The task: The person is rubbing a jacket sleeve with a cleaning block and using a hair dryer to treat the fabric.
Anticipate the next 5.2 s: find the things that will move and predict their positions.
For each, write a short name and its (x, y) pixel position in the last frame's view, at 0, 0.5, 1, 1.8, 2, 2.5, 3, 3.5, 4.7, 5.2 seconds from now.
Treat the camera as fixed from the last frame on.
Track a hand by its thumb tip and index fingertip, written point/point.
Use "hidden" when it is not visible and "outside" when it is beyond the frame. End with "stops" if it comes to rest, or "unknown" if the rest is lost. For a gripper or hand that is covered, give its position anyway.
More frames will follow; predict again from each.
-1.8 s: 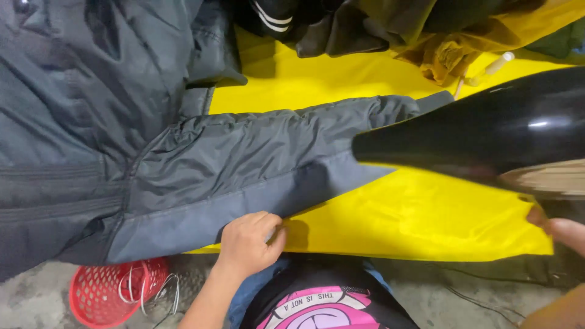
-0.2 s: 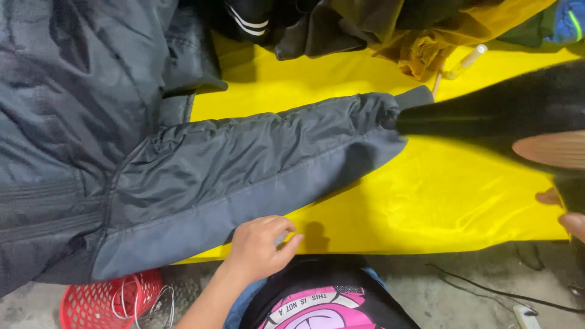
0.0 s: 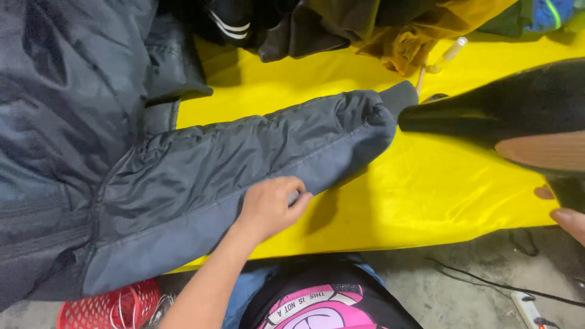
black and gold hair dryer: hidden hidden (476, 122) (364, 147) (279, 205) (248, 216) outside outside outside (550, 79)
small gray cleaning block: (293, 197) (287, 193) (287, 198) hidden hidden hidden (277, 219) (271, 218) (272, 188) (295, 189)
left hand: (309, 195)/(301, 194) (303, 189)/(299, 188) (300, 195)/(294, 195) (286, 207)/(272, 219) (281, 204)/(268, 213) (275, 206)/(268, 207) (288, 212)/(285, 210) (289, 217)/(283, 208) (276, 193)/(281, 173) (289, 186)/(277, 153)

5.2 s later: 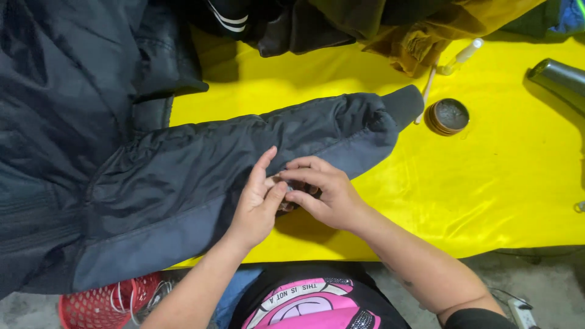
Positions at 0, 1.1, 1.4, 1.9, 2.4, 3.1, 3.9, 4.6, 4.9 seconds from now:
small gray cleaning block: (286, 189) (388, 108) (395, 109) (377, 70) (348, 172) (334, 175) (345, 161) (323, 152) (332, 124)
dark gray padded jacket: (114, 160) (118, 152) (117, 149) (111, 125) (124, 154) (132, 139) stops
left hand: (280, 185)/(271, 151) (259, 187)/(252, 178) (247, 176)/(241, 175) (69, 144)/(72, 147) (249, 213)/(248, 192) (315, 171)/(296, 130) (318, 166)/(322, 149) (308, 162)/(312, 137) (314, 161)/(311, 137)
right hand: (285, 194)/(280, 174) (381, 108)/(392, 105) (387, 106)/(399, 103) (376, 77)/(384, 66) (345, 181)/(348, 170) (326, 185)/(331, 171) (341, 164)/(344, 158) (315, 156)/(319, 145) (323, 126)/(327, 118)

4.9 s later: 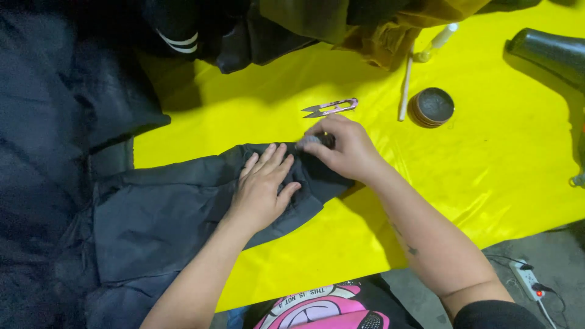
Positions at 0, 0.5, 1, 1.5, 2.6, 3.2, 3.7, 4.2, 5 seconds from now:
small gray cleaning block: (313, 142) (312, 176) (311, 164) (309, 149) (312, 181) (299, 157) (303, 144) (307, 147) (311, 141)
left hand: (299, 182)/(292, 155) (294, 183)/(288, 150) (299, 183)/(279, 148) (300, 181)/(280, 145) (307, 197)/(291, 150) (308, 194)/(286, 150) stops
right hand: (303, 146)/(306, 136) (304, 187)/(303, 176) (303, 173)/(304, 164) (303, 157)/(303, 149) (305, 193)/(307, 182) (292, 164)/(294, 154) (298, 148)/(300, 139) (300, 151)/(303, 143) (306, 145)/(308, 135)

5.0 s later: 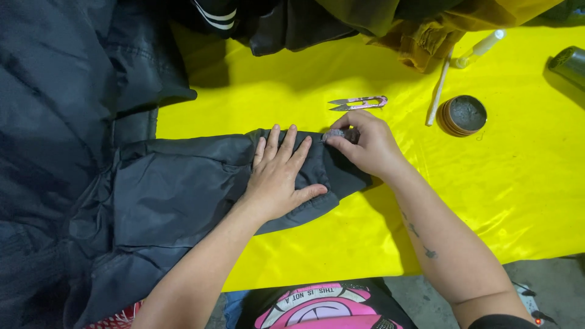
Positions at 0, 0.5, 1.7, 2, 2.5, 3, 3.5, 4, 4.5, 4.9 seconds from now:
small gray cleaning block: (336, 135) (338, 139) (339, 130) (328, 150) (340, 132) (337, 140) (416, 172) (382, 150) (335, 143) (258, 161)
dark gray padded jacket: (112, 164) (112, 164) (112, 164) (112, 164) (112, 164) (112, 164) (102, 183) (109, 185) stops
left hand: (328, 187)/(309, 139) (329, 188)/(309, 140) (329, 189)/(310, 139) (328, 188)/(309, 140) (329, 189)/(310, 140) (328, 194)/(318, 153) (266, 243)/(253, 195) (192, 159)/(184, 134) (196, 205)/(183, 175) (133, 140)/(98, 119)
right hand: (331, 139)/(334, 129) (330, 144)/(334, 133) (333, 133)/(336, 126) (317, 158)/(320, 148) (329, 134)/(333, 129) (326, 144)/(332, 134) (402, 182)/(406, 178) (366, 148)/(374, 137) (324, 142)/(326, 133) (252, 166)/(248, 151)

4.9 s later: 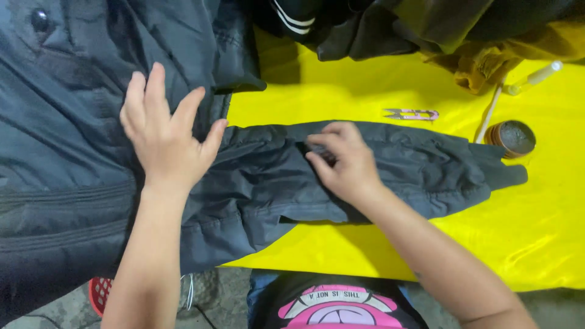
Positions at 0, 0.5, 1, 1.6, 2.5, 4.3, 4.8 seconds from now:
small gray cleaning block: (318, 150) (338, 147) (297, 156) hidden hidden (519, 135) (512, 133)
left hand: (221, 114)/(199, 91) (193, 127)/(182, 93) (182, 125)/(184, 99) (187, 128)/(187, 102) (185, 128)/(184, 103) (194, 131)/(180, 102) (176, 134)/(154, 144)
right hand: (311, 154)/(310, 140) (330, 149)/(328, 134) (293, 156)/(291, 151) (246, 159)/(243, 154) (202, 144)/(196, 142) (524, 135)/(521, 127) (513, 131)/(504, 129)

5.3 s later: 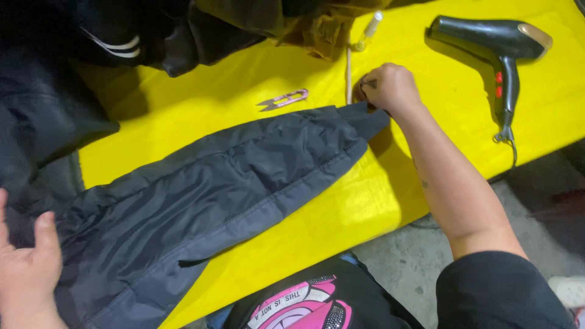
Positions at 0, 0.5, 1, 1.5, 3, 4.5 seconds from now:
small gray cleaning block: (368, 84) (285, 83) (89, 219) (104, 202) (142, 203) (85, 225)
left hand: (46, 217)/outside (46, 212)/(6, 186) (27, 215)/(5, 190) (36, 213)/(9, 189) (34, 216)/(11, 191) (34, 217)/(8, 192)
right hand: (373, 87)/(366, 85) (281, 88)/(279, 84) (87, 224)/(82, 220) (99, 207)/(94, 200) (135, 210)/(130, 206) (91, 232)/(85, 226)

